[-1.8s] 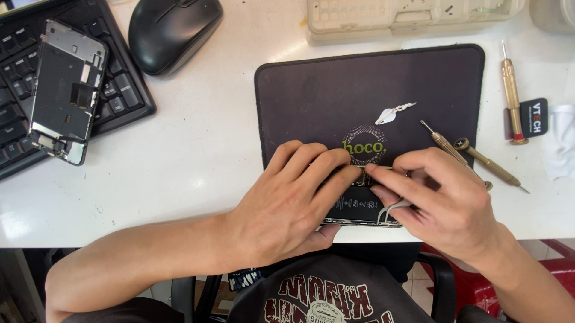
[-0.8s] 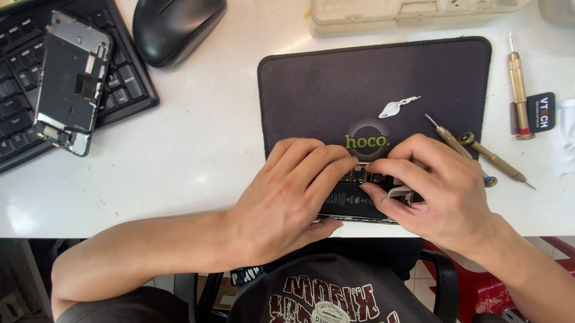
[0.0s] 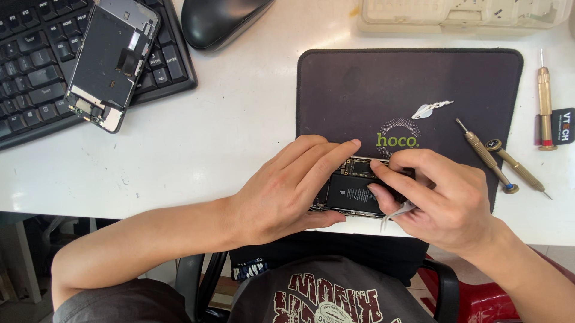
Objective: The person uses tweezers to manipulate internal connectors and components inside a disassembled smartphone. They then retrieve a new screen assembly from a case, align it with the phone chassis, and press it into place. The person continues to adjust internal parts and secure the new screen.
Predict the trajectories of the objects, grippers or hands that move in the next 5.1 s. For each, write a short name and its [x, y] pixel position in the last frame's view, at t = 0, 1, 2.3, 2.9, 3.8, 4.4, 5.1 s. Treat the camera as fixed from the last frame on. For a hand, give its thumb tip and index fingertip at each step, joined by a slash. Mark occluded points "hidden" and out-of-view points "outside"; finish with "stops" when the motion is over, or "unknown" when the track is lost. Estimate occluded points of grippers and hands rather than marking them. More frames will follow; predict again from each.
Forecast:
curved metal tweezers: [404, 207] [399, 158] [412, 151] [412, 155] [405, 156] [411, 181] [418, 189]
left hand: [334, 227]/[353, 142] [334, 227]/[344, 150] [334, 229]/[348, 148] [333, 228]/[349, 148] [338, 223]/[353, 166] [340, 225]/[354, 165] [341, 222]/[362, 163]
right hand: [377, 183]/[376, 165] [402, 161]/[382, 145] [398, 157]/[385, 150] [387, 166]/[389, 156] [403, 162]/[393, 147] [397, 192]/[393, 176] [410, 190]/[406, 178]

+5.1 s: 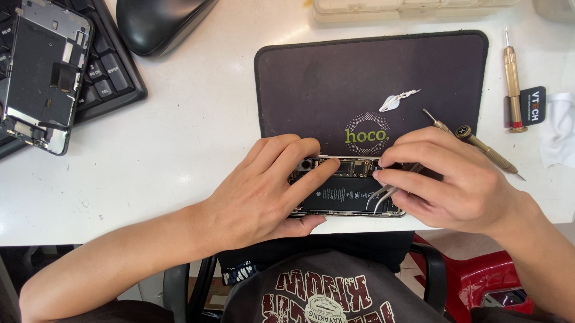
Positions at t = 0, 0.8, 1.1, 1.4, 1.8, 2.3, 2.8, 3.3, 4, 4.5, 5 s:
curved metal tweezers: [395, 186] [389, 193] [391, 195] [382, 187] [379, 195] [381, 196] [404, 184] [456, 159] [504, 141] [468, 125] [499, 115]
opened phone chassis with battery: [347, 188] [347, 191] [348, 196] [344, 199] [339, 202] [344, 203] [346, 205] [356, 211] stops
old phone screen with gray backing: [48, 79] [48, 79] [48, 79] [48, 79] [48, 79] [48, 79] [48, 79] [48, 79] [48, 79] [18, 94] [49, 75]
left hand: [320, 226]/[334, 164] [316, 228]/[336, 168] [316, 231]/[337, 169] [320, 227]/[334, 167] [320, 229]/[312, 153] [323, 231]/[310, 151] [323, 226]/[307, 153] [323, 224]/[310, 161] [173, 158]/[91, 139] [80, 138]/outside outside
right hand: [389, 186]/[381, 175] [395, 188]/[381, 164] [386, 196]/[367, 171] [364, 186]/[362, 170] [359, 189]/[360, 174] [360, 189]/[363, 176] [386, 182]/[398, 156] [442, 163]/[456, 148] [492, 157]/[507, 143] [471, 155]/[474, 138] [495, 143]/[498, 129]

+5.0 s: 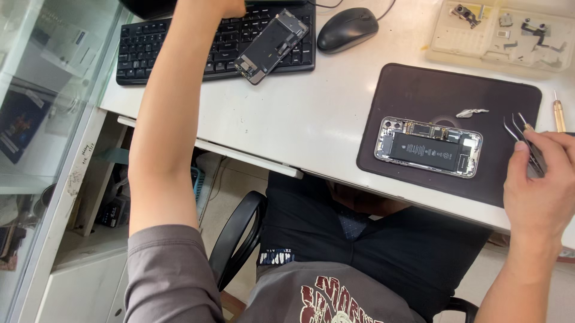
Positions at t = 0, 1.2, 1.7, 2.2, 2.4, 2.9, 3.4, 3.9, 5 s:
colorful hinged screen case: hidden outside [298, 117] [297, 123] [297, 123] [299, 122] [297, 126] [296, 134] [317, 170]
black KAIKU fabric sleeve: hidden outside [308, 111] [297, 121] [296, 121] [297, 120] [285, 125] [288, 135] [309, 176]
yellow rubber band: hidden outside [279, 116] [280, 132] [280, 136] [281, 138] [275, 127] [269, 118] [297, 147]
left hand: [232, 16]/[220, 6] [242, 16]/outside [266, 146]/[284, 72] [270, 155]/[273, 81] [271, 155]/[278, 89] [274, 152]/[277, 92] [276, 159]/[274, 95] [274, 123]/[265, 123] [298, 146]/[290, 144]
right hand: [524, 163]/[526, 150] [525, 145]/[530, 136] [389, 156]/[398, 136] [289, 155]/[275, 105] [290, 154]/[282, 109] [293, 151]/[285, 115] [294, 162]/[282, 96] [297, 168]/[288, 111] [311, 202]/[308, 154]

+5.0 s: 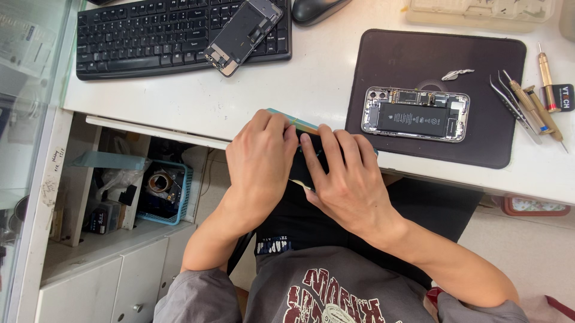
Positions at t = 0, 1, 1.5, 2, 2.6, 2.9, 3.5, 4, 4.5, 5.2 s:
colorful hinged screen case: [316, 153] [327, 133] [298, 116] [273, 116] [271, 120] [255, 136] [251, 134] [266, 136] [283, 143] [268, 158]
black KAIKU fabric sleeve: [310, 159] [307, 150] [273, 128] [232, 118] [145, 50] stops
yellow rubber band: [296, 127] [262, 139] [230, 104] [206, 78] [115, 18] stops
white sheet with blue marking: hidden hidden hidden hidden hidden hidden [262, 134] [283, 135] [299, 143] [280, 137]
left hand: [295, 129]/[286, 127] [240, 134]/[238, 130] [204, 96]/[209, 101] [206, 84]/[200, 74] [232, 129]/[191, 92] [240, 152]/[225, 72] [214, 128]/[244, 103] [227, 125]/[261, 112] [242, 123]/[268, 114] [225, 132]/[250, 123]
right hand: [312, 188]/[306, 136] [319, 177]/[329, 132] [293, 172]/[292, 116] [264, 157]/[253, 105] [274, 166]/[283, 103] [257, 179]/[267, 118] [288, 96]/[281, 95] [310, 104]/[298, 96] [274, 126]/[275, 83] [273, 112]/[287, 103]

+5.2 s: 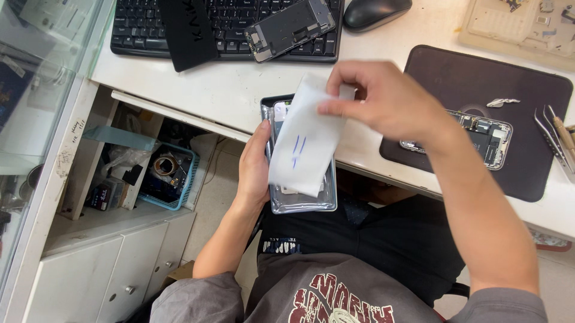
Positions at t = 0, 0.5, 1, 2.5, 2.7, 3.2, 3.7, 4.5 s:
colorful hinged screen case: [300, 155] [302, 167] [322, 169] [361, 205] [364, 218] [267, 142] [283, 106] [276, 101]
white sheet with blue marking: [307, 136] [284, 81] [254, 9] stops
new phone screen with blue backing: hidden [300, 160] [320, 163] [379, 178] [403, 138] [461, 100] [552, 140] [492, 96]
left hand: [263, 123]/[287, 118] [265, 136]/[290, 134] [289, 133]/[313, 128] [339, 164]/[362, 161] [349, 178]/[366, 172] [286, 123]/[296, 97] [311, 96]/[329, 76] [472, 90]/[470, 71]

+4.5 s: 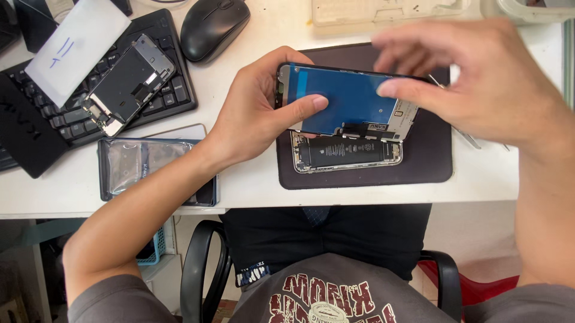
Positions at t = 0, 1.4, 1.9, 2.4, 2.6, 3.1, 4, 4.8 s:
new phone screen with blue backing: [349, 102] [352, 71] [345, 70] [346, 72] [350, 75] [357, 106] [349, 109] [344, 107]
left hand: [325, 102]/[318, 76] [314, 94]/[312, 78] [308, 92]/[308, 78] [309, 97]/[308, 81] [310, 101]/[309, 85] [316, 128]/[314, 109] [316, 129]/[308, 117] [314, 124]/[306, 118]
right hand: [385, 93]/[375, 44] [355, 145]/[352, 123] [352, 148]/[348, 120] [347, 146]/[351, 123] [350, 143]/[355, 120] [359, 144]/[354, 132] [352, 141]/[341, 135] [350, 145]/[339, 133]

